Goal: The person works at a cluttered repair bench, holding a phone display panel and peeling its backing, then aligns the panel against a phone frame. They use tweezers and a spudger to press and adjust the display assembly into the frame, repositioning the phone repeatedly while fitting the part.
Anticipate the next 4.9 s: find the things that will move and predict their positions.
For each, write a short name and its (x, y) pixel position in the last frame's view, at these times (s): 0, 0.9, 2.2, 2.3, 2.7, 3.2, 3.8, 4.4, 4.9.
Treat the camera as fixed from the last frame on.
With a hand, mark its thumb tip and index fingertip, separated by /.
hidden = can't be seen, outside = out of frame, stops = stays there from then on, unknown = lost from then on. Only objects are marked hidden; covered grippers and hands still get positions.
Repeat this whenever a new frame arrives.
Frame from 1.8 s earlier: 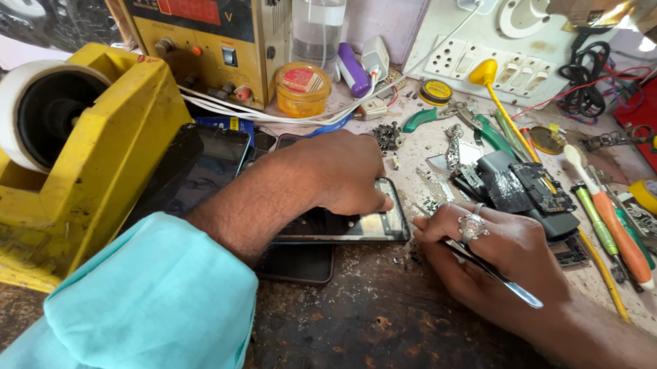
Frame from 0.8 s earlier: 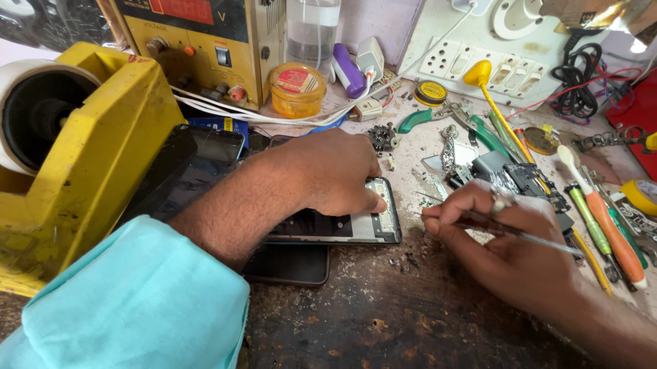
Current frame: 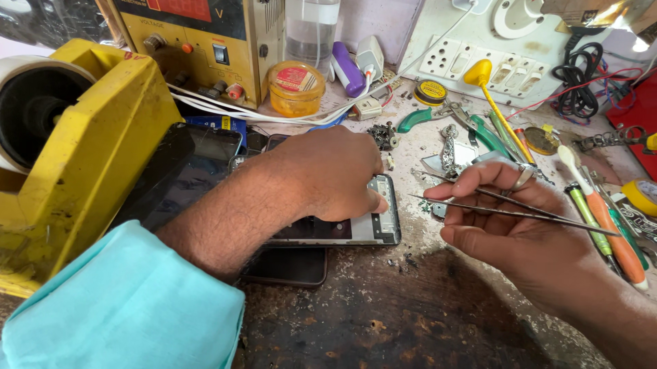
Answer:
opened phone frame with grey metal interior: (324, 217) (337, 199) (331, 194) (331, 195) (344, 201) (334, 186) (322, 188) (320, 197) (319, 200)
metal tweezers: (515, 210) (490, 235) (497, 243) (491, 244) (500, 242) (507, 245) (500, 228) (493, 255) (487, 256)
left hand: (377, 211)/(372, 174) (420, 184)/(411, 147) (398, 189)/(376, 172) (409, 176)/(393, 141) (424, 194)/(404, 163) (400, 186)/(395, 170) (386, 195)/(392, 154) (381, 200)/(378, 161) (381, 269)/(346, 195)
right hand: (455, 234)/(462, 201) (421, 235)/(442, 214) (454, 218)/(460, 214) (440, 229)/(456, 223) (444, 215)/(467, 213) (458, 219)/(472, 210) (447, 223)/(442, 189) (435, 248)/(429, 232) (436, 246)/(432, 225)

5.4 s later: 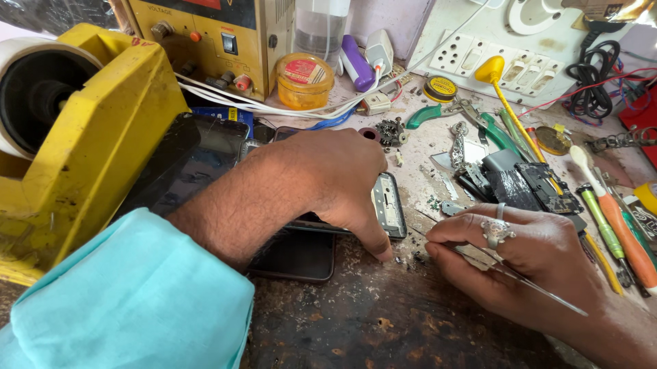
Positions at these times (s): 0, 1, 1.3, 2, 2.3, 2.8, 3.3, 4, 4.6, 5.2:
metal tweezers: (499, 266) (510, 259) (521, 241) (506, 213) (503, 212) (485, 205) (487, 213) (467, 196) (484, 229) (475, 251)
left hand: (376, 263)/(352, 191) (385, 260)/(341, 204) (382, 261)/(344, 200) (389, 258)/(345, 190) (388, 259)/(345, 194) (387, 257)/(342, 195) (384, 255)/(347, 192) (380, 257)/(344, 192) (379, 256)/(345, 193) (378, 256)/(342, 197)
right hand: (440, 257)/(433, 241) (446, 258)/(443, 242) (454, 239)/(446, 224) (448, 227)/(448, 218) (449, 227)/(448, 218) (435, 217)/(442, 215) (431, 229)/(422, 223) (417, 216)/(430, 205) (424, 228)/(437, 233) (415, 230)/(433, 229)

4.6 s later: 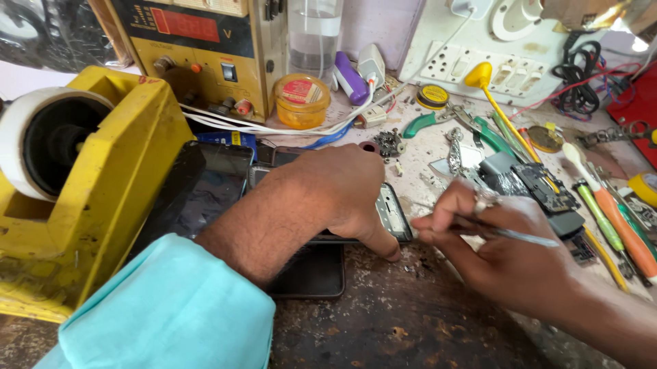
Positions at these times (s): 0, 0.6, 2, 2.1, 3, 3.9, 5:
metal tweezers: (487, 229) (480, 251) (467, 237) (493, 265) (453, 212) (496, 156) (510, 148)
left hand: (387, 263)/(349, 203) (386, 263)/(346, 207) (387, 265)/(346, 203) (389, 265)/(348, 206) (385, 263)/(345, 207) (379, 266)/(366, 214) (391, 222)/(374, 166)
right hand: (428, 232)/(442, 235) (420, 235)/(437, 233) (421, 233)/(439, 232) (426, 252)/(447, 248) (411, 210)/(428, 211) (451, 199)/(456, 169) (440, 197)/(456, 161)

